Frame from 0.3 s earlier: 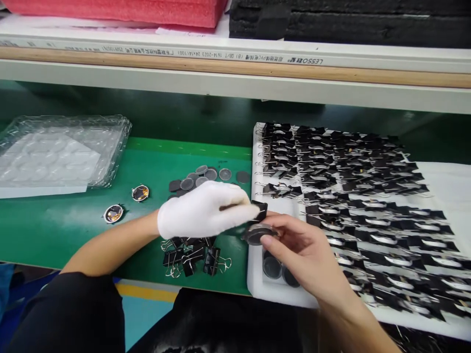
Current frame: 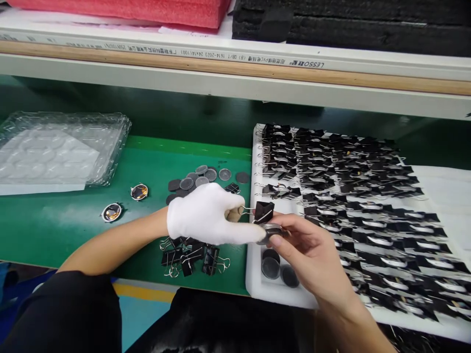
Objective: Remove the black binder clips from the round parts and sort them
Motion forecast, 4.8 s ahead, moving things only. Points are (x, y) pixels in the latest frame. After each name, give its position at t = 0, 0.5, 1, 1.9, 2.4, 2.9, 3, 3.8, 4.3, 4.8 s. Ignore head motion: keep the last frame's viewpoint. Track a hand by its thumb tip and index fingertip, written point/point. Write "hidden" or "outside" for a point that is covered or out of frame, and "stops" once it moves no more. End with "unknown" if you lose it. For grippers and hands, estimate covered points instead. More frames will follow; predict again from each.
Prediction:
round metal watch case: (272, 233) (289, 216) (280, 219) (286, 224) (296, 214) (275, 229) (278, 230) (292, 211) (301, 235) (296, 229)
dark round disc: (272, 230) (290, 213) (281, 216) (290, 222) (301, 212) (278, 232) (282, 233) (294, 210) (307, 240) (306, 233)
black binder clip: (263, 212) (264, 215) (266, 222) (270, 222) (313, 203) (289, 222) (287, 224) (310, 210) (324, 246) (318, 237)
black binder clip: (233, 189) (233, 189) (233, 189) (233, 189) (249, 197) (275, 210) (273, 213) (274, 214) (284, 233) (293, 223)
left hand: (255, 232)/(225, 221) (253, 224)/(227, 223) (255, 230)/(228, 229) (256, 228)/(236, 232) (237, 190)/(226, 188) (264, 211)/(264, 200) (267, 229)/(252, 206) (262, 225)/(240, 230) (284, 213)/(270, 244) (289, 225)/(293, 215)
right hand: (267, 234)/(268, 228) (291, 216)/(288, 207) (280, 220)/(277, 214) (285, 222)/(283, 219) (307, 210)/(305, 201) (277, 235)/(282, 218) (276, 235)/(283, 218) (290, 212)/(302, 198) (306, 247)/(335, 232) (314, 241)/(312, 221)

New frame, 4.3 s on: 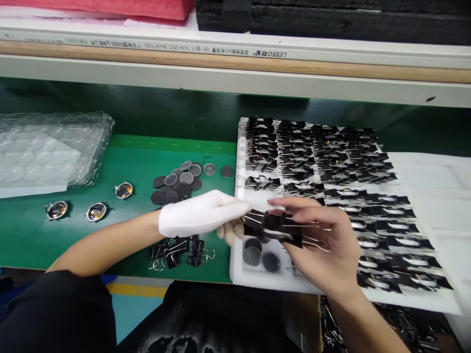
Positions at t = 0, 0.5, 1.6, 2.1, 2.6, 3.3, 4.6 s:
round metal watch case: (274, 224) (275, 219) (263, 192) stops
round metal watch case: (124, 190) (124, 190) (124, 190) (124, 190) (131, 191) (246, 236) (256, 239)
dark round disc: (263, 235) (263, 235) (262, 234) (263, 244) (267, 239) (251, 235) (258, 241)
black binder clip: (292, 231) (293, 225) (274, 193) (274, 193) (274, 193) (274, 193) hidden
black binder clip: (255, 222) (268, 213) (257, 193) (252, 191) (252, 191) (252, 191) hidden
left hand: (253, 203)/(244, 233) (263, 215)/(269, 205) (255, 197)/(241, 190) (126, 160)/(132, 154) (139, 197)/(135, 185) (245, 236)/(236, 217) (242, 230)/(215, 216)
right hand: (274, 233)/(297, 217) (287, 229)/(286, 210) (277, 250)/(263, 236) (282, 259)/(260, 246) (262, 251)/(259, 229) (259, 242)/(256, 232) (252, 240)/(252, 230)

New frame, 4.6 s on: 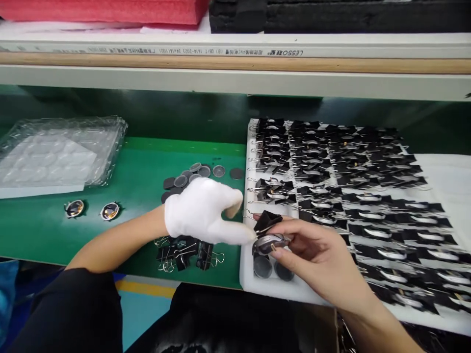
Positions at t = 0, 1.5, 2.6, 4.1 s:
round metal watch case: (269, 244) (305, 207) (265, 243) (193, 157)
dark round disc: (271, 246) (304, 205) (266, 240) (191, 156)
black binder clip: (267, 223) (306, 230) hidden (202, 152)
black binder clip: hidden hidden (250, 224) (171, 164)
left hand: (254, 234)/(226, 219) (200, 223)/(200, 222) (249, 243)/(211, 229) (160, 121)/(156, 134)
right hand: (266, 245)/(265, 234) (310, 203)/(298, 203) (257, 249)/(253, 240) (195, 164)/(191, 153)

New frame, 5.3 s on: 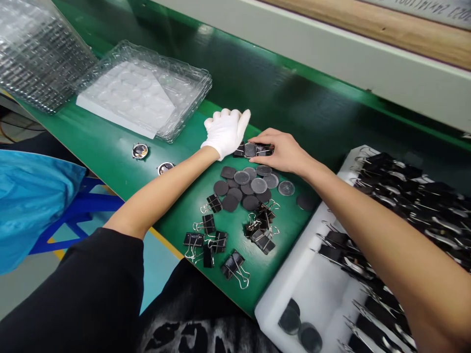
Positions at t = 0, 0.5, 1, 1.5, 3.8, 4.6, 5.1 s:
round metal watch case: (250, 150) (248, 150) (294, 174) (351, 280) (351, 280) hidden hidden
round metal watch case: (166, 169) (166, 169) (166, 169) (166, 169) (188, 171) (366, 301) (377, 310)
dark round disc: (250, 149) (248, 149) (299, 176) hidden hidden hidden hidden
dark round disc: (290, 321) (290, 321) (290, 321) (290, 321) (336, 331) (357, 289) (373, 303)
black binder clip: (263, 150) (260, 150) (312, 182) (371, 295) hidden hidden hidden
black binder clip: (239, 150) (238, 150) (284, 172) (337, 269) hidden hidden hidden
left hand: (242, 124)/(243, 115) (243, 121)/(240, 115) (280, 174)/(261, 170) (325, 276)/(310, 249) (195, 181)/(192, 166) (338, 303)/(425, 290) (269, 246)/(262, 228)
right hand: (250, 160)/(245, 144) (246, 160)/(244, 145) (315, 160)/(297, 193) outside (316, 341)/(336, 304) (361, 298)/(367, 272) (374, 305)/(366, 285)

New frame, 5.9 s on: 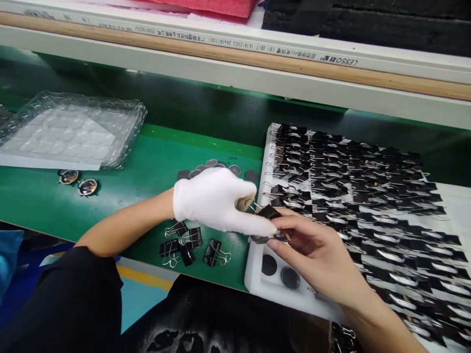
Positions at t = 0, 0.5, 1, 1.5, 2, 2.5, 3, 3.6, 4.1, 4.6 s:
round metal watch case: (268, 236) (294, 208) (296, 210) (284, 231) (286, 232) (306, 208) (303, 209) (299, 233) (294, 237) (292, 237)
dark round disc: (266, 237) (296, 208) (298, 209) (285, 230) (289, 235) (307, 207) (305, 207) (301, 240) hidden hidden
black binder clip: (268, 214) (279, 200) (282, 200) (305, 220) (302, 227) (328, 208) (326, 210) (321, 249) (313, 241) (312, 241)
black binder clip: (245, 223) (245, 223) (245, 223) (279, 201) (279, 214) (286, 208) (286, 209) (286, 228) (280, 234) (279, 234)
left hand: (265, 227)/(236, 208) (265, 195)/(245, 200) (269, 192)/(252, 208) (270, 187)/(241, 204) (268, 236)/(233, 215) (267, 215)/(235, 214) (269, 217)/(240, 220) (281, 236)/(275, 236) (275, 240)/(267, 222) (280, 241)/(271, 225)
right hand: (267, 237)/(264, 228) (296, 208)/(291, 197) (294, 212)/(295, 194) (283, 232)/(286, 209) (280, 239)/(284, 224) (308, 204)/(309, 205) (299, 208)/(299, 201) (320, 267)/(333, 228) (322, 248)/(350, 238) (324, 249)/(348, 238)

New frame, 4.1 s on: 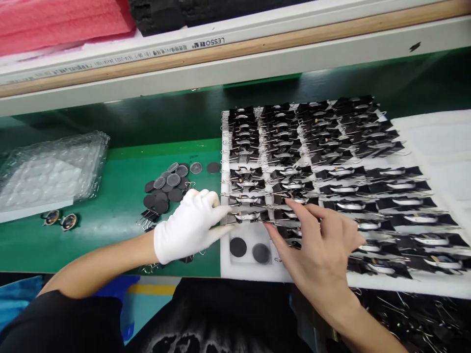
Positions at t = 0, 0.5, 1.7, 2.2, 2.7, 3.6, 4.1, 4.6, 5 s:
round metal watch case: (69, 223) (69, 223) (69, 223) (129, 205) (135, 191) (206, 200) (225, 216) (232, 212) (212, 227)
round metal watch case: (52, 218) (52, 218) (52, 218) (123, 215) (115, 214) stops
dark round disc: (238, 247) (238, 247) hidden hidden (235, 234) (213, 200) (233, 216) (237, 213) (219, 229)
black binder clip: (189, 197) (189, 197) (189, 197) (189, 197) (189, 197) (189, 197) (189, 197) (192, 195) (216, 210)
left hand: (231, 225)/(227, 210) (239, 225)/(231, 211) (38, 221)/(45, 220) (138, 211)/(123, 195) (145, 198)/(143, 185) (211, 206)/(226, 189) (197, 176)/(195, 165) (197, 189)/(183, 192) (195, 209)/(189, 215)

